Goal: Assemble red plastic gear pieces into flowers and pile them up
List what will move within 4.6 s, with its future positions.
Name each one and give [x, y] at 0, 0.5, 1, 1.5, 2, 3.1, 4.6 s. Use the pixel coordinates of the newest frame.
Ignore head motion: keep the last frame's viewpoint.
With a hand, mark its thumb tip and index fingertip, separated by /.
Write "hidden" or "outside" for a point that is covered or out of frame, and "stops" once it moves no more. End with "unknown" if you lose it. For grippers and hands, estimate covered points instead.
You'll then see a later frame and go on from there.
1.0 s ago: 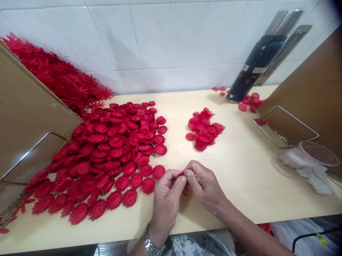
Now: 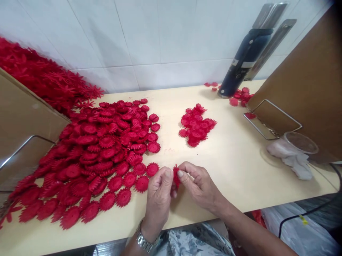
red gear-shaped petal stack: [176, 176] [175, 172] [165, 172] [173, 170] [178, 169] hidden [178, 161]
left hand: [170, 170]/[172, 185] [175, 174]/[175, 182] [166, 169]/[163, 177] [171, 164]/[175, 167] [174, 169]/[174, 179] [186, 125]/[183, 127] [177, 156]/[177, 155]
right hand: [176, 172]/[179, 183] [180, 173]/[177, 169] [195, 153]/[193, 158] [188, 167]/[180, 164] [177, 169]/[178, 172] [203, 116]/[203, 118] [196, 131]/[194, 131]

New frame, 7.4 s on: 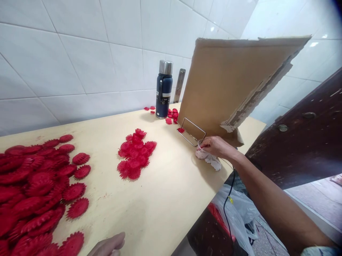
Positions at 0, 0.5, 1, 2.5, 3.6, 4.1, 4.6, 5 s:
large pile of red flowers: [32, 192] [32, 192] [32, 192] outside outside outside outside outside
right hand: [202, 147]/[200, 151] [210, 142]/[207, 143] [205, 143]/[202, 143] outside [25, 198]/[17, 188] unknown

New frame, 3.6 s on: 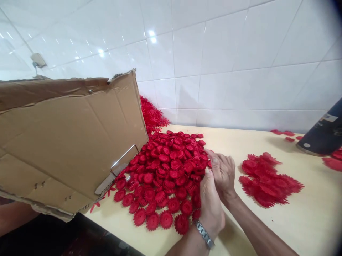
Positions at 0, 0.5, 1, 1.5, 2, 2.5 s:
left hand: [209, 171]/[217, 162] [180, 160]/[193, 175] [180, 158]/[181, 147] [203, 167]/[210, 158] [212, 170]/[218, 160] [211, 170]/[222, 164]
right hand: [215, 159]/[205, 151] [195, 144]/[184, 145] [196, 173]/[187, 156] [213, 161]/[204, 150] [220, 157]/[208, 147] [217, 159]/[205, 154]

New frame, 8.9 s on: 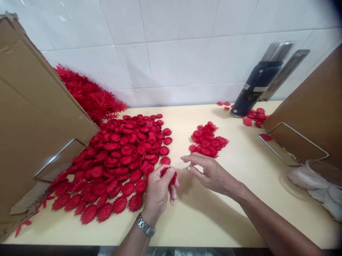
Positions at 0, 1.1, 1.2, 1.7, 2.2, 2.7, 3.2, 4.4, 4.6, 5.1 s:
red gear-shaped petal stack: [169, 175] [175, 181] [174, 181] [178, 182] [181, 174] [184, 168] stops
left hand: [174, 166]/[174, 175] [181, 176]/[181, 181] [181, 175]/[180, 181] [182, 171]/[182, 177] [188, 166]/[186, 169] [191, 164]/[187, 164] [190, 167]/[188, 165] [190, 166]/[187, 166] stops
right hand: [189, 167]/[180, 160] [209, 140]/[204, 137] [204, 142]/[201, 138] [195, 152]/[196, 156] [186, 167]/[186, 160] [187, 163]/[187, 162] [213, 138]/[209, 135] [214, 136]/[213, 139] [202, 146]/[203, 145] [189, 160]/[193, 168]

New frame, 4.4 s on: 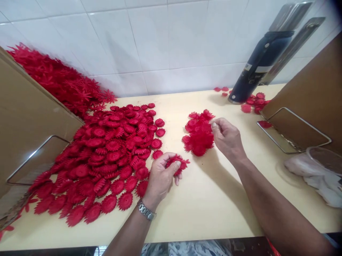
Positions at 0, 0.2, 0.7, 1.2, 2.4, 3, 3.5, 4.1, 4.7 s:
red gear-shaped petal stack: [178, 164] [175, 165] [177, 164] [176, 161] [174, 160] [167, 160] [175, 162] [179, 166] [176, 163]
left hand: [182, 162]/[179, 160] [182, 160]/[177, 162] [180, 161]/[176, 160] [178, 158]/[176, 159] [173, 155]/[178, 151] [174, 157]/[169, 152] [180, 159]/[178, 152] [174, 155]/[182, 153] [182, 163]/[182, 156]
right hand: [209, 126]/[208, 130] [195, 138]/[196, 137] [181, 156]/[185, 163] [178, 157]/[183, 161] [171, 164]/[177, 166] [257, 130]/[255, 124] [308, 167]/[306, 158] [185, 186]/[177, 170] [198, 171]/[190, 165]

